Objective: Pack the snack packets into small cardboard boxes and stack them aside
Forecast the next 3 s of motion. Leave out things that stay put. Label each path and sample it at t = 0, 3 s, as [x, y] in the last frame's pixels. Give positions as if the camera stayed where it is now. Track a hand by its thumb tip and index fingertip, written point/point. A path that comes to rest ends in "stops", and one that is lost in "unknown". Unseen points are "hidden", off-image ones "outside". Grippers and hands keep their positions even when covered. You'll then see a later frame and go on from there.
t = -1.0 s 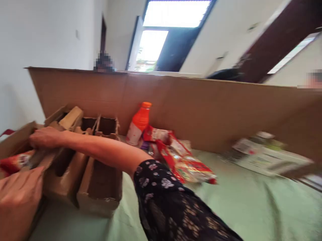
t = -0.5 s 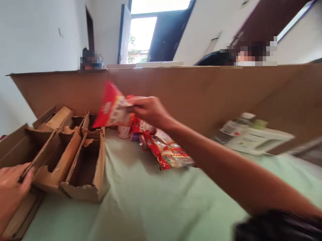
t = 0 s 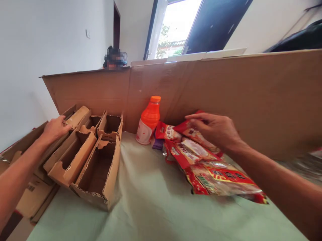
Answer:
red and white snack packet: [196, 133] [254, 131]
purple packet: [158, 144] [194, 133]
right hand: [186, 117]/[183, 121] [243, 167]/[229, 155]

